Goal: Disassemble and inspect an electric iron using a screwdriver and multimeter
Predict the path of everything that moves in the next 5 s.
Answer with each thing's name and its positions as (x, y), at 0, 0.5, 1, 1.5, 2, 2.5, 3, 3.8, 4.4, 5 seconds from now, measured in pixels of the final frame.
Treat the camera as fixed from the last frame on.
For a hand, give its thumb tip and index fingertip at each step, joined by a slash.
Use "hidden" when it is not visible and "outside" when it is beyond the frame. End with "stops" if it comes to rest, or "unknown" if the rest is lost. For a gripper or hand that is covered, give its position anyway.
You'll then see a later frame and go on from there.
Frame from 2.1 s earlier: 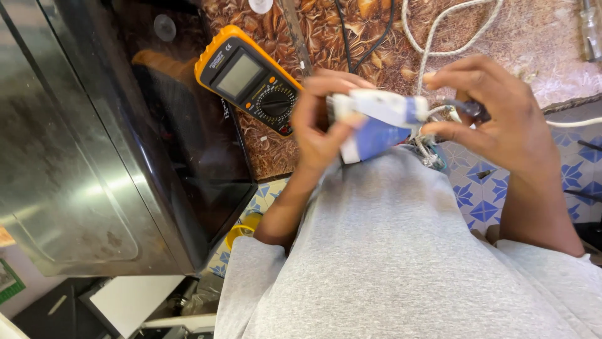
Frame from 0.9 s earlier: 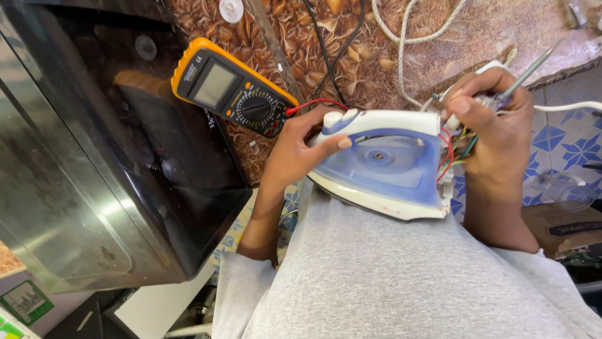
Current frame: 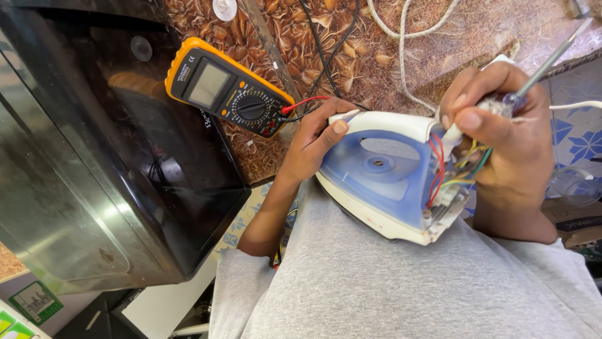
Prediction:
blue and white electric iron: (390, 174) (379, 180) (383, 183) (386, 189) (383, 191) (387, 196) (390, 198) (393, 198) (391, 191) (370, 187)
clear-handled screwdriver: (527, 87) (509, 116) (519, 166) (527, 175) (534, 181) hidden hidden (546, 209) (544, 199) (433, 134)
left hand: (344, 126)/(358, 115) (374, 172)/(376, 128) (366, 185)/(379, 133) (368, 185)/(379, 130) (372, 187)/(373, 124) (380, 196)/(377, 129) (386, 202)/(383, 130) (381, 195)/(379, 127) (369, 185)/(369, 113) (310, 178)/(350, 111)
right hand: (459, 122)/(466, 106) (430, 160)/(441, 140) (505, 190)/(436, 181) (509, 187)/(444, 191) (493, 191)/(451, 197) (509, 207)/(469, 218) (525, 221)/(485, 229) (510, 219)/(471, 227) (496, 208)/(460, 214) (407, 163)/(405, 121)

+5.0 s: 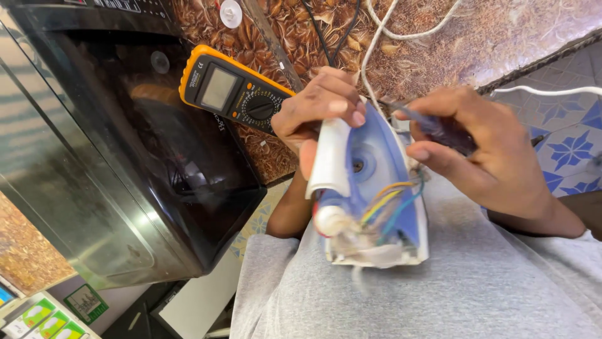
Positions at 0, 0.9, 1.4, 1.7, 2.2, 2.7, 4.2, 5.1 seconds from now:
blue and white electric iron: (367, 184) (336, 195) (344, 193) (355, 185) (359, 173) (357, 159) (344, 167) (348, 167)
clear-handled screwdriver: (435, 127) (380, 151) (395, 143) hidden hidden hidden (383, 203) (417, 192)
left hand: (309, 176)/(343, 110) (283, 163)/(340, 141) (302, 161)/(352, 141) (308, 151)/(350, 127) (315, 143)/(353, 109) (337, 116)/(360, 100) (335, 109)/(350, 143) (338, 108)/(352, 143)
right hand: (408, 157)/(405, 115) (407, 168)/(373, 146) (417, 167)/(380, 149) (404, 169)/(371, 132) (406, 169)/(378, 109) (392, 151)/(376, 104) (343, 176)/(367, 183) (377, 179)/(391, 182)

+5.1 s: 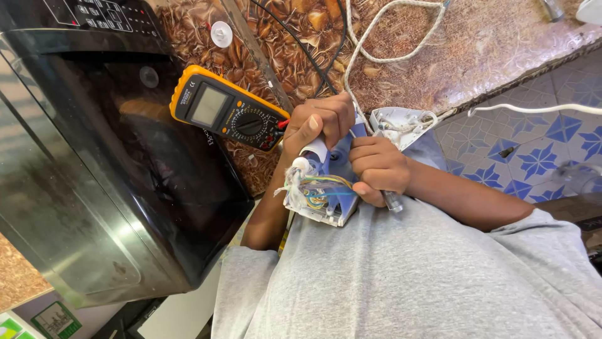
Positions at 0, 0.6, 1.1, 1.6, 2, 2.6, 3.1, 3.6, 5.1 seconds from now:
blue and white electric iron: (327, 174) (328, 175) (330, 175) (332, 174) (326, 174) (334, 178) (334, 174) (348, 177) (347, 174)
clear-handled screwdriver: (389, 196) (415, 171) (438, 106) (433, 74) (382, 201) (442, 203) (370, 186) (391, 177) (397, 179)
left hand: (317, 119)/(331, 152) (321, 116)/(333, 150) (323, 108)/(334, 147) (316, 108)/(331, 143) (309, 107)/(329, 146) (321, 114)/(335, 148) (311, 110)/(339, 147) (332, 101)/(351, 141) (351, 158)/(352, 132)
right hand: (354, 183)/(366, 188) (383, 159)/(387, 171) (405, 103)/(416, 125) (400, 80)/(414, 105) (344, 195)/(361, 188) (416, 212)/(424, 204) (338, 196)/(350, 168) (354, 180)/(372, 172) (375, 187)/(385, 170)

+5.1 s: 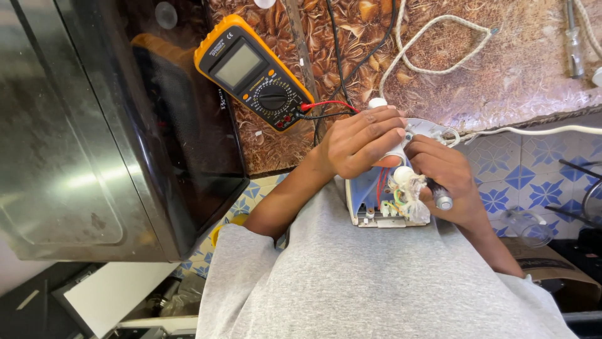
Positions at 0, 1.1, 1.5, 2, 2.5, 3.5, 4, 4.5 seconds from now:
blue and white electric iron: (386, 174) (397, 160) (395, 158) (402, 164) (396, 109) (397, 130) (393, 122) (387, 121)
clear-handled screwdriver: (435, 191) (427, 203) (429, 201) (455, 219) (403, 195) (413, 157) (418, 140) (417, 147)
left hand: (399, 159)/(405, 133) (381, 152)/(401, 111) (388, 147)/(402, 105) (417, 155)/(407, 113) (367, 135)/(395, 100) (378, 150)/(399, 117) stops
right hand: (419, 194)/(417, 180) (397, 186)/(406, 183) (398, 188)/(406, 181) (442, 208)/(417, 181) (381, 171)/(388, 153) (413, 136)/(413, 108) (414, 130)/(411, 107) (407, 139)/(409, 114)

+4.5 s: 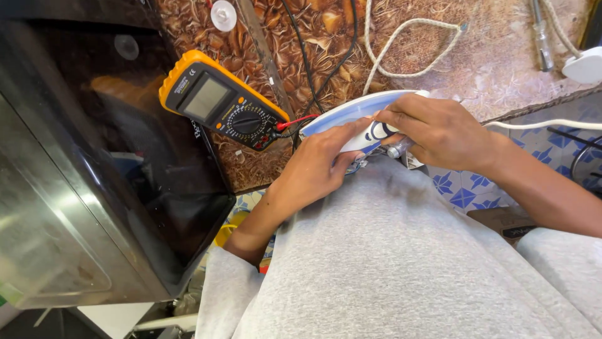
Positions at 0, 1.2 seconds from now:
clear-handled screwdriver: (396, 149) (412, 101)
left hand: (358, 155)/(370, 121) (363, 144)/(372, 108)
right hand: (386, 142)/(383, 117) (388, 124)/(378, 101)

